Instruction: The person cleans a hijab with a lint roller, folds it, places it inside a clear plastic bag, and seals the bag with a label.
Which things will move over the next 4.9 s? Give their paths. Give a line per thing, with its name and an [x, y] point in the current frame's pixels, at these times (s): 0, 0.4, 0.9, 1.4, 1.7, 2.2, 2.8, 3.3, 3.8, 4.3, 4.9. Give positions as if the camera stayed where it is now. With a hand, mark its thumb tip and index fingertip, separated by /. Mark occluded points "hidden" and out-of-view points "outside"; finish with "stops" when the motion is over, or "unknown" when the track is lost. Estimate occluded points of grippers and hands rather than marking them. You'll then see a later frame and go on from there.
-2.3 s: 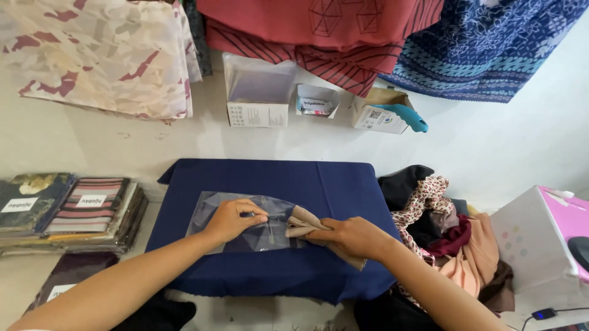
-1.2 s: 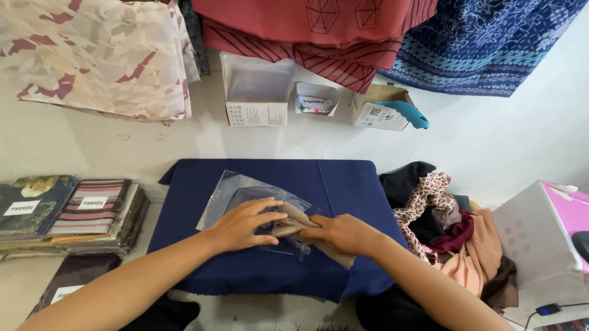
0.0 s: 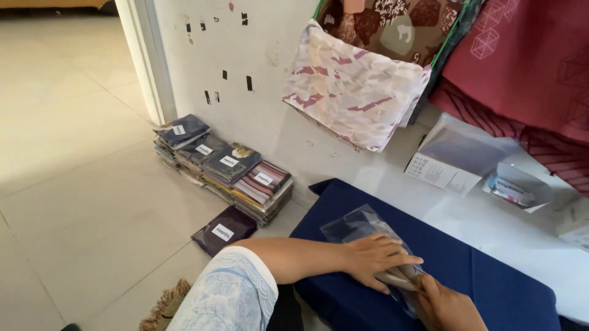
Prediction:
folded beige hijab: [410, 282] [406, 283] [404, 284] [409, 295] [404, 298] [404, 298] [403, 296] [400, 291] [394, 281] [370, 254] [362, 246]
left hand: [381, 295]/[418, 262] [390, 303]/[421, 259] [368, 296]/[405, 254] [364, 296]/[394, 258] [360, 298]/[393, 259] [362, 300]/[396, 257] [362, 298]/[392, 259] [371, 305]/[388, 264] [386, 313]/[402, 279] [390, 309]/[406, 274] [392, 304]/[410, 270]
right hand: [416, 295]/[422, 285] [413, 297]/[415, 273] [408, 314]/[410, 277] [413, 330]/[397, 302] [397, 317]/[396, 282] [376, 314]/[378, 271] [378, 322]/[369, 273] outside/[407, 302] [404, 330]/[397, 293] [381, 302]/[381, 273] [365, 289]/[365, 260]

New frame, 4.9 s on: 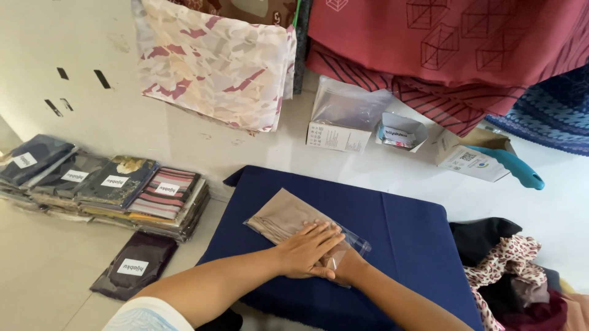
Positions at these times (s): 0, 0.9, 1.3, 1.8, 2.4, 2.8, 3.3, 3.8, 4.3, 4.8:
folded beige hijab: [293, 226] [319, 241] [321, 242] [316, 240] [322, 243] [313, 227] [316, 225] stops
clear plastic bag: [304, 234] [332, 244] [332, 243] [329, 242] [329, 255] [307, 245] [313, 242] [311, 238] [311, 239] [312, 225]
left hand: [331, 275]/[341, 234] [311, 246]/[300, 218] [320, 237]/[318, 215] [321, 246]/[318, 217] [313, 245]/[321, 219] [297, 245]/[307, 226] [271, 262]/[282, 253] [275, 263]/[279, 257] [269, 264]/[271, 260] [276, 245]/[274, 245]
right hand: [306, 266]/[300, 237] [391, 267]/[369, 250] [336, 236]/[342, 212] [319, 250]/[340, 222] [327, 253]/[346, 232] [353, 270]/[345, 252] [342, 277]/[338, 270] [342, 274]/[341, 269] [342, 274]/[342, 270] [344, 263]/[342, 260]

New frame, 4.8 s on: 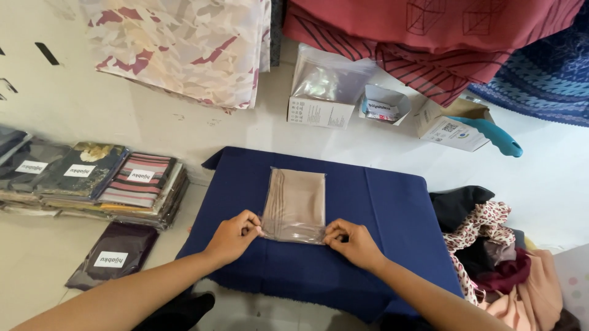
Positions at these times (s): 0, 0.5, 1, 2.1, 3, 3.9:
folded beige hijab: [295, 204] [295, 202] [267, 229] [294, 228] stops
clear plastic bag: [294, 208] [296, 205] [277, 218] [313, 227] [307, 226] [306, 228]
left hand: [258, 230]/[256, 230] [260, 216]/[260, 216] [279, 148]/[281, 142] [285, 227]/[278, 199] [286, 226]/[278, 198] [166, 194]/[164, 178]
right hand: [328, 243]/[326, 240] [326, 237]/[323, 235] [337, 203]/[333, 203] [304, 235]/[310, 204] [307, 230]/[318, 199] [380, 122]/[374, 116]

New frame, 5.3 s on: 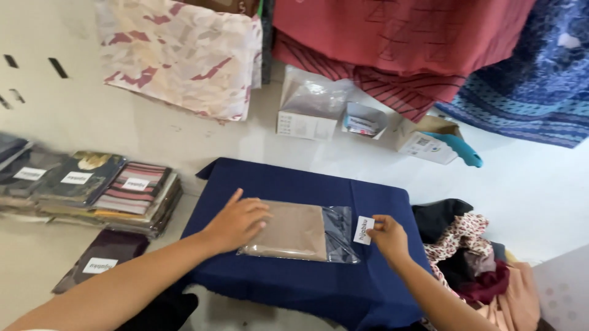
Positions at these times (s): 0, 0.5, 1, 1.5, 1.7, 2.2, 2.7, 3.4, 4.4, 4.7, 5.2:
white hijabku label: [364, 230] [363, 236] [358, 233] [341, 232] [341, 228] [334, 229] [331, 227] [322, 230] [326, 228] [324, 229] [318, 223]
left hand: [261, 221]/[266, 214] [322, 235]/[321, 225] [320, 236]/[311, 236] [319, 232]/[312, 234] [320, 234]/[317, 229] [319, 240]/[318, 227] [321, 244]/[320, 222] [324, 243]/[320, 219] [324, 238]/[321, 213] [316, 238]/[313, 212] [308, 239]/[304, 210]
right hand: [369, 232]/[375, 220] [370, 238]/[375, 228] [363, 234]/[368, 227] [349, 237]/[348, 235] [347, 234]/[348, 231] [340, 234]/[340, 232] [340, 230]/[337, 228] [330, 231]/[326, 223] [334, 225]/[338, 221] [336, 226]/[334, 223] [334, 228]/[331, 225]

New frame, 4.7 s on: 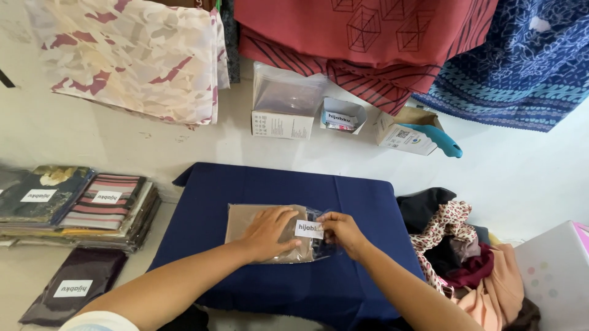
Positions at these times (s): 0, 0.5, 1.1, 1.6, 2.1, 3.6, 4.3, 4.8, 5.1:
white hijabku label: [309, 229] [301, 224] [294, 227] [296, 227] [294, 227] [297, 227] [297, 226] [289, 225] [289, 227]
right hand: [321, 225]/[318, 222] [319, 228]/[316, 224] [312, 232]/[309, 230] [312, 224]/[305, 223] [301, 228]/[304, 231] [299, 227]/[303, 229] [299, 228]/[305, 228] [297, 228]/[298, 226] [294, 229]/[297, 225]

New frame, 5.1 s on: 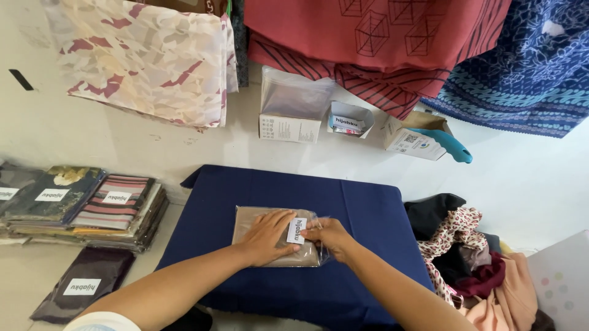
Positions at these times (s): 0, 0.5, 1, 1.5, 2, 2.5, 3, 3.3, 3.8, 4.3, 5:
white hijabku label: [297, 231] [294, 230] [292, 232] [284, 234] [278, 234] [278, 236] stops
left hand: [300, 246]/[294, 215] [299, 245]/[294, 212] [292, 259]/[288, 209] [292, 258]/[285, 211] [291, 258]/[284, 212] [292, 254]/[286, 213] [293, 251]/[288, 215] [295, 253]/[289, 218] [296, 255]/[289, 220] [298, 251]/[290, 219] [302, 219]/[296, 214]
right hand: [301, 233]/[304, 230] [301, 230]/[303, 232] [298, 232]/[300, 230] [295, 235]/[293, 230] [287, 235]/[286, 231] [284, 235]/[286, 231] [318, 230]/[320, 226] [337, 228]/[340, 226] [347, 230]/[351, 224] [345, 235]/[337, 216] [344, 231]/[344, 222]

